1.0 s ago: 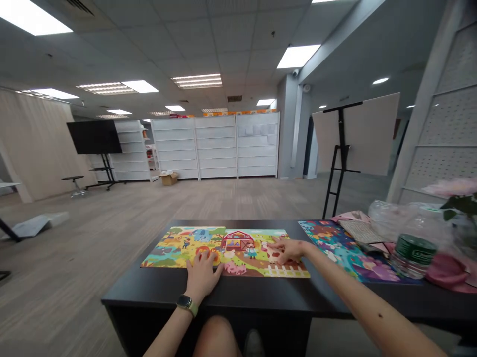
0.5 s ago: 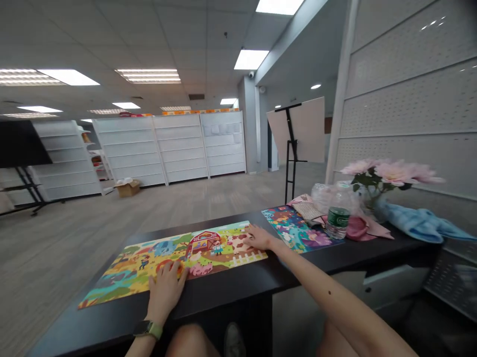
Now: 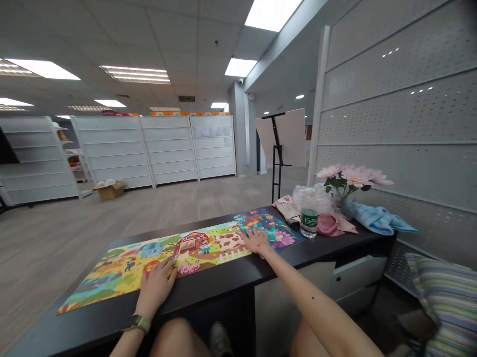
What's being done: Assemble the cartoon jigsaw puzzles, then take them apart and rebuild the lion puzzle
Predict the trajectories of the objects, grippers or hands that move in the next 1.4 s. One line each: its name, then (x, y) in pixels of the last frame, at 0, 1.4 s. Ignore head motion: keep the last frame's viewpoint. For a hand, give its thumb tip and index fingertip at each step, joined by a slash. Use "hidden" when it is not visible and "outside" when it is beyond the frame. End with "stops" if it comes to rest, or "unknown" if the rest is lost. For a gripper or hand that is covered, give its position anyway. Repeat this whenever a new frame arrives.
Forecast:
yellow lion jigsaw puzzle: (125, 272) (113, 290)
farm jigsaw puzzle: (210, 247) (213, 258)
left hand: (175, 270)/(176, 262) (180, 286)/(170, 276)
right hand: (242, 234)/(250, 229) (244, 249)/(252, 237)

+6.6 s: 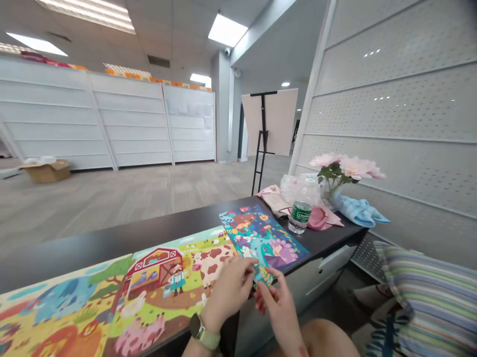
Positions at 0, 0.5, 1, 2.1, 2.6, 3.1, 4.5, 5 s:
yellow lion jigsaw puzzle: (52, 317) (52, 317) (52, 317) (52, 317) (52, 317) (52, 317) outside (19, 326)
left hand: (251, 275)/(261, 264) (252, 271)/(261, 264) (252, 274)/(258, 276) (256, 286)/(263, 284) (96, 347)/(110, 330) (86, 354)/(91, 349) (101, 296)/(85, 291) outside/(65, 306)
right hand: (261, 281)/(261, 273) (259, 281)/(264, 271) (264, 293)/(260, 276) (260, 297)/(260, 272) (261, 289)/(259, 268) (258, 280)/(257, 280) unknown

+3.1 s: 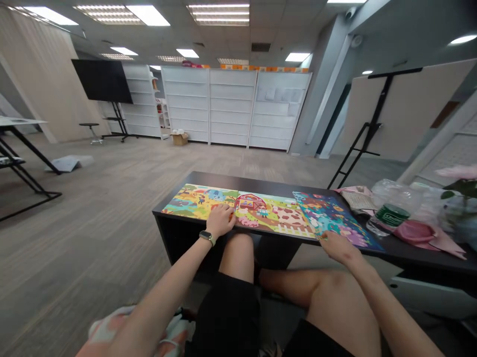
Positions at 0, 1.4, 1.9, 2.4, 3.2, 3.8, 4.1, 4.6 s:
yellow lion jigsaw puzzle: (201, 202) (199, 210) (204, 198) (205, 194) stops
farm jigsaw puzzle: (270, 213) (270, 213) (270, 213) (270, 213) (270, 206) (269, 204) (267, 202) (263, 207)
left hand: (235, 214)/(234, 215) (229, 202)/(221, 197) (217, 210)/(218, 199) (215, 203)/(220, 196) (259, 220)/(260, 210) (264, 233)/(268, 215) (264, 230)/(265, 211) (252, 231)/(258, 221)

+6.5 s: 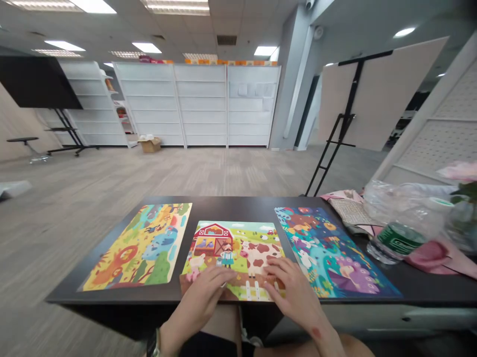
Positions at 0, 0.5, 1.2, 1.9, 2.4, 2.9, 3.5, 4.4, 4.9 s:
farm jigsaw puzzle: (235, 256) (234, 255) (236, 252) (236, 247) stops
large stack of teal-backed farm puzzle pieces: hidden hidden hidden hidden hidden hidden (195, 275) (206, 273) (219, 274)
left hand: (223, 284)/(238, 276) (225, 291)/(239, 291) (231, 290)/(244, 284) (224, 278)/(245, 274) (227, 275)/(248, 268) (233, 278)/(240, 271) (200, 277)/(202, 271) (210, 269)/(221, 261) (217, 274)/(231, 265)
right hand: (268, 282)/(264, 273) (268, 280)/(264, 270) (268, 279)/(264, 272) (249, 287)/(238, 267) (248, 286)/(241, 266) (245, 288)/(239, 271) (253, 280)/(246, 264) (279, 304)/(266, 279) (290, 286)/(278, 270)

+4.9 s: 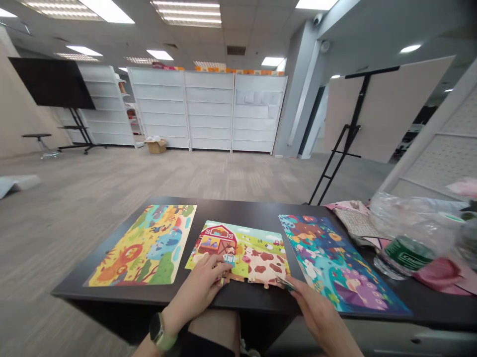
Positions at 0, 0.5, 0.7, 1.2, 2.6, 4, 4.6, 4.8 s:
farm jigsaw puzzle: (238, 252) (238, 251) (236, 251) (234, 254) (230, 257) (234, 244) stops
large stack of teal-backed farm puzzle pieces: (222, 279) (224, 277) (221, 277) (275, 291) hidden (250, 267) (247, 267) (251, 269)
small stack of teal-backed farm puzzle pieces: (285, 284) (290, 281) (283, 286) (307, 300) (289, 271) hidden (277, 289) (285, 293)
left hand: (221, 279)/(234, 270) (223, 278)/(235, 266) (222, 276)/(233, 266) (276, 294)/(285, 279) (263, 275)/(273, 266) (246, 257)/(243, 251) (247, 252)/(243, 253) (246, 252)/(246, 254)
right hand: (294, 295)/(282, 279) (295, 287)/(286, 278) (291, 294)/(281, 285) (312, 301)/(303, 287) (296, 273)/(289, 271) (257, 259)/(255, 245) (282, 311)/(271, 285) (286, 287)/(278, 274)

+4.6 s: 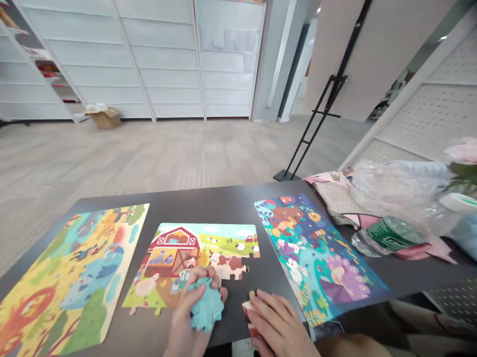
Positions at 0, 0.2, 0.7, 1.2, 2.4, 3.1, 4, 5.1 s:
farm jigsaw puzzle: (194, 260) (194, 260) (194, 260) (209, 290) (206, 268) (196, 260) (194, 271) (202, 272)
large stack of teal-backed farm puzzle pieces: (205, 305) (209, 311) (179, 305) (205, 293) (199, 241) (195, 237) (201, 248) (194, 240)
small stack of teal-backed farm puzzle pieces: (250, 312) (257, 335) (245, 351) outside hidden hidden hidden hidden
left hand: (205, 284)/(202, 279) (201, 289)/(206, 281) (169, 285)/(167, 274) (210, 314)/(223, 292) (208, 248)/(211, 229) (202, 246)/(209, 224) (208, 269)/(216, 237) (181, 241)/(183, 225)
right hand: (255, 338)/(241, 314) (259, 322)/(249, 307) (230, 314)/(223, 287) (240, 338)/(227, 332) (247, 249)/(244, 234) (226, 242)/(222, 220) (238, 264)/(236, 243) (204, 247)/(200, 237)

